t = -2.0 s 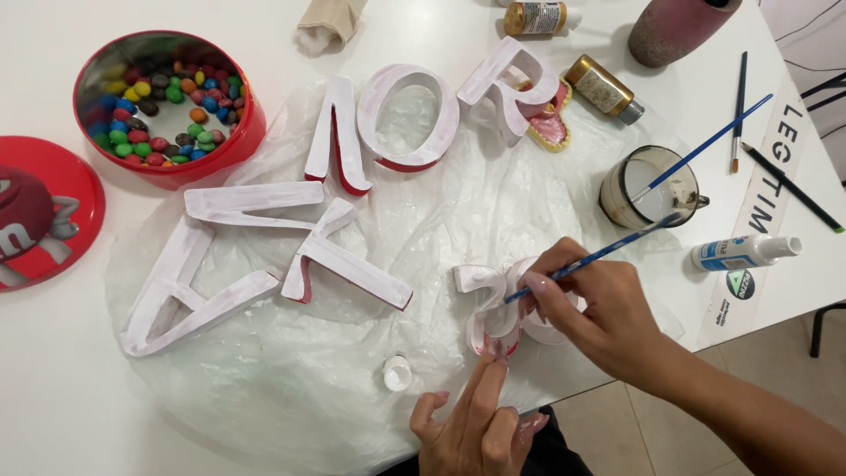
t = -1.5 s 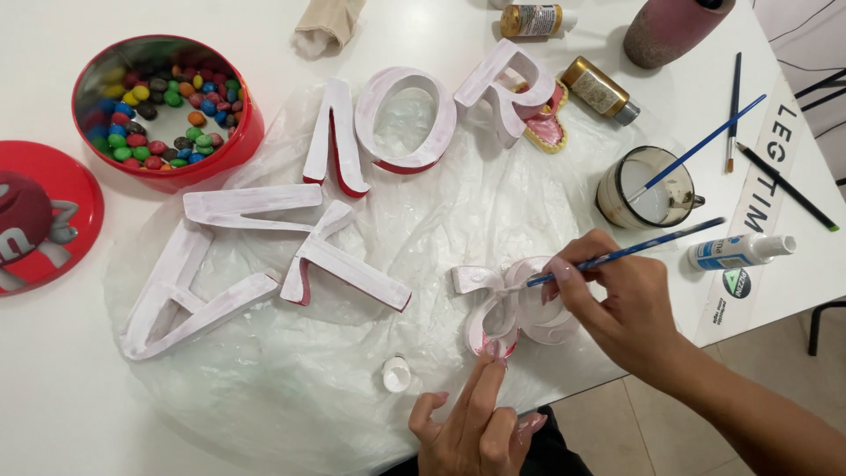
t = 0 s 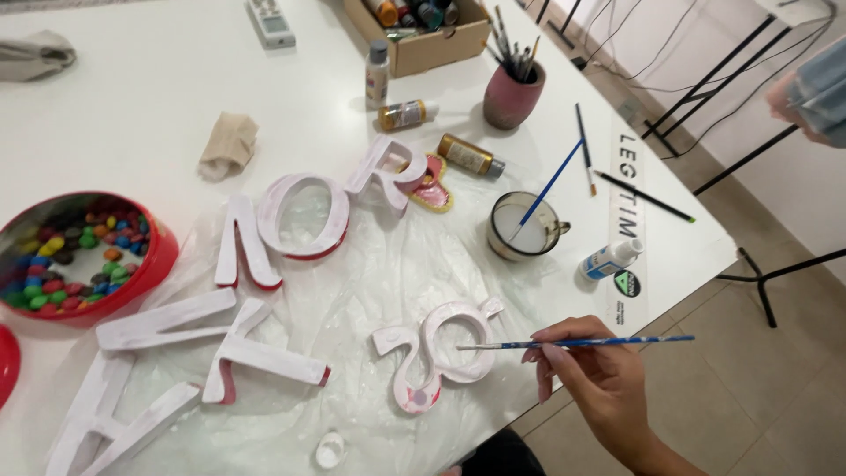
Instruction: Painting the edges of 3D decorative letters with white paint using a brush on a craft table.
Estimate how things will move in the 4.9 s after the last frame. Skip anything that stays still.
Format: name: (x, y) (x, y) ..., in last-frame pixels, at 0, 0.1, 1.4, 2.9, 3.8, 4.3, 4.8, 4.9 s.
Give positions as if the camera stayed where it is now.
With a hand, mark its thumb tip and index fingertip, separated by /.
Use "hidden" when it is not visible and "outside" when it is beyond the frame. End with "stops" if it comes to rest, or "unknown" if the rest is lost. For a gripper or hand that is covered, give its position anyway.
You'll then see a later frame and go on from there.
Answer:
blue paintbrush with white paint stains: (576, 342) (567, 343) (438, 438) (547, 379) (540, 325) (533, 310) (519, 329) (520, 338)
right hand: (551, 348)/(537, 339) (550, 351)/(533, 346) (406, 446)/(399, 437) (505, 385)/(493, 383) (509, 338)/(494, 347) (499, 324)/(485, 333) (488, 346)/(479, 354) (485, 353)/(475, 355)

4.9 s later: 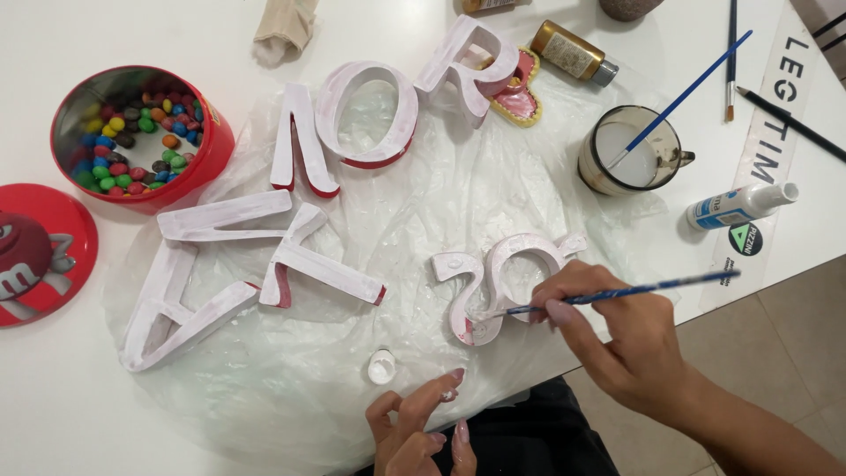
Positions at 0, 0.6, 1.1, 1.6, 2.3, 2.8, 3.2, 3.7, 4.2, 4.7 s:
blue paintbrush with white paint stains: (605, 295) (618, 344) (602, 367) (626, 369) (617, 325) (639, 272) (624, 262) (619, 251) (636, 341) (629, 362)
right hand: (558, 306)/(543, 305) (551, 339)/(535, 337) (542, 356)/(528, 350) (552, 355)/(540, 353) (567, 329)/(548, 328) (591, 281)/(570, 284) (577, 270)/(558, 278) (572, 260)/(554, 265) (579, 326)/(567, 325) (564, 334)/(555, 327)

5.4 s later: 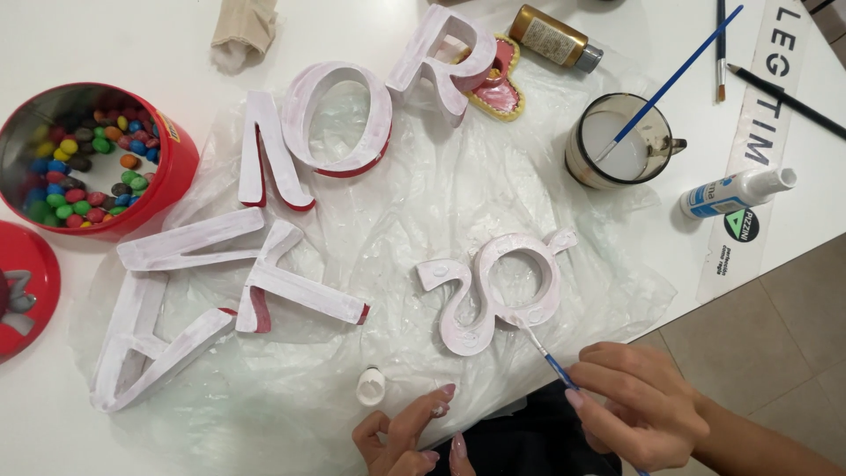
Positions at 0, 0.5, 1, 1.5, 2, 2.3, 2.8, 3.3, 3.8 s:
blue paintbrush with white paint stains: (571, 383) (651, 339) (567, 350) (555, 337) (581, 257) (620, 226) (732, 305) (768, 308) (712, 341)
left hand: (442, 431)/(428, 466) (438, 435)/(427, 472) (444, 434)/(445, 393) (456, 443)/(452, 397) (444, 431)/(443, 396) (445, 442)/(435, 417) (489, 364)/(487, 395) (485, 355)/(505, 353) (495, 354)/(503, 396)
right hand: (576, 402)/(577, 394) (608, 316)/(591, 314) (522, 334)/(507, 326) (509, 317)/(493, 310) (537, 244)/(523, 243) (583, 218)/(569, 226) (735, 298)/(725, 292) (753, 299)/(740, 294) (627, 368)/(655, 376)

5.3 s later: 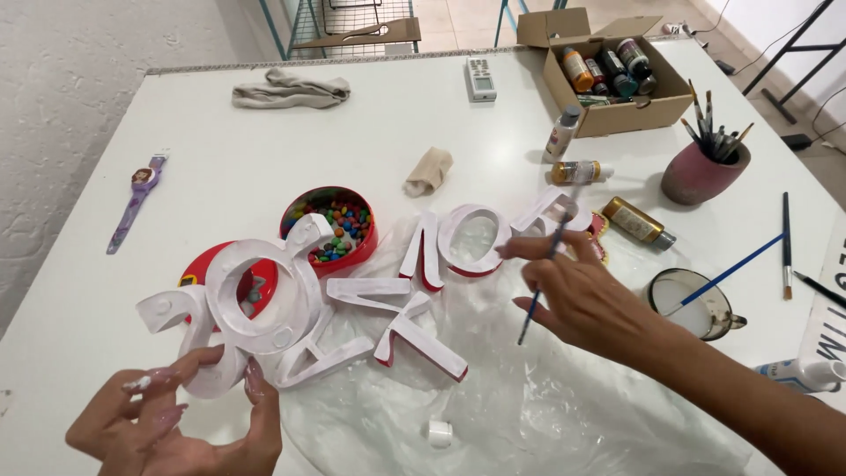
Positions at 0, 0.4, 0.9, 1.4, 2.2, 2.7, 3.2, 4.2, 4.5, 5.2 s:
blue paintbrush with white paint stains: (551, 255) (511, 272) (541, 223) (450, 256) (409, 233) (518, 210) (505, 240) (542, 254) (514, 276) (534, 267)
white curly joined letters: (235, 311) (224, 341) hidden hidden (209, 337) (245, 290) (290, 266) (422, 208) (438, 218) (433, 227)
white and red V-shaped letter piece: (423, 251) (423, 251) (423, 251) (423, 251) (421, 257) (488, 255) (573, 348) stops
white and red letter O: (473, 239) (473, 239) (473, 239) (473, 239) (473, 239) (473, 239) (473, 239) (511, 255) (498, 273) (483, 282)
left hand: (243, 368)/(169, 406) (159, 451)/(188, 398) unknown
right hand: (516, 300)/(534, 287) (484, 314)/(476, 260) (491, 270)/(515, 248) (425, 300)/(414, 237) (419, 243)/(409, 247) (497, 248)/(486, 237) (514, 276)/(497, 258) (564, 270)/(543, 283) (548, 290)/(522, 298) (550, 285)/(532, 293)

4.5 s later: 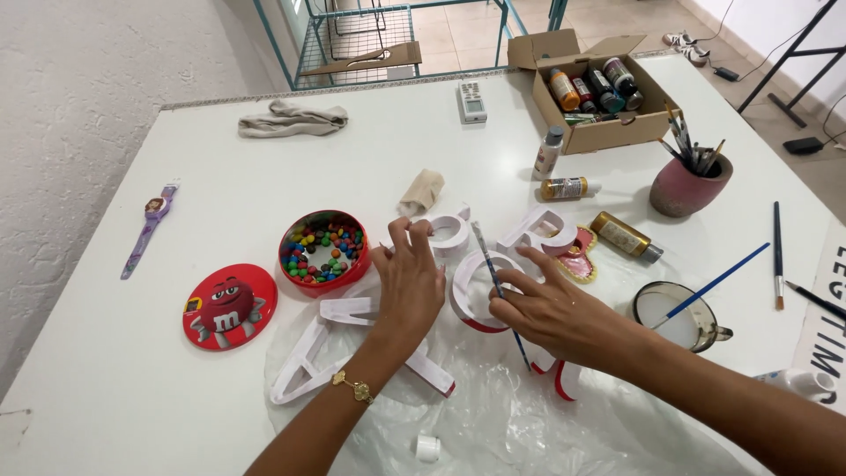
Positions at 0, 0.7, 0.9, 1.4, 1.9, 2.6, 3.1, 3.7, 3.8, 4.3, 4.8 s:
blue paintbrush with white paint stains: (500, 294) (518, 285) (554, 279) (637, 372) (598, 318) (732, 422) outside outside outside outside outside
white and red V-shaped letter piece: (558, 370) (558, 370) (558, 370) (558, 370) (576, 352) (544, 418) (559, 413) (572, 417) (570, 414) (541, 397) (568, 422)
white and red letter O: (489, 290) (475, 299) stops
left hand: (427, 272)/(432, 232) (411, 276)/(411, 241) (410, 278)/(413, 243) (498, 411)/(513, 377) outside/(494, 450) outside/(489, 444) (551, 465)/(545, 448) (591, 456)/(547, 431) (580, 446)/(551, 435) (529, 441)/(526, 439) outside
right hand: (533, 306)/(507, 315) (535, 302)/(516, 310) (540, 309)/(546, 314) (618, 379)/(625, 396) (603, 345)/(590, 348) (635, 447)/outside outside outside outside outside outside

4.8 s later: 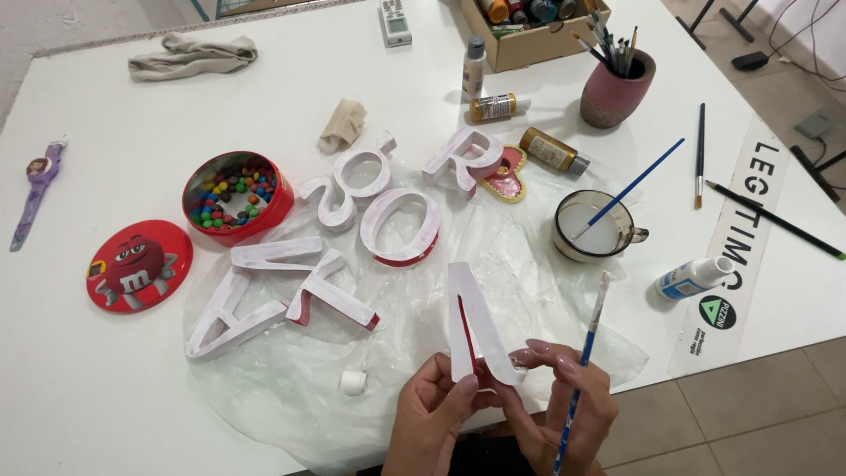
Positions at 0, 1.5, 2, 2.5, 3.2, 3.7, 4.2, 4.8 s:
blue paintbrush with white paint stains: (580, 376) (567, 421) (533, 430) (564, 423) (716, 297) (667, 231) (642, 379) (565, 401)
white and red V-shaped letter piece: (475, 331) (450, 351) (439, 344) (442, 345) (458, 339) stops
left hand: (479, 381)/(469, 384) (439, 383)/(414, 376) (444, 377)/(413, 373) (447, 379)/(419, 378) (447, 380)/(430, 365) (462, 387)/(423, 352) (452, 375)/(426, 369) (458, 382)/(430, 378)
right hand: (495, 381)/(566, 367) (570, 418)/(553, 406) (536, 429)/(527, 419) (547, 414)/(522, 402) (701, 282)/(694, 284) (646, 225)/(643, 231) (640, 375)/(628, 373) (555, 392)/(542, 387)

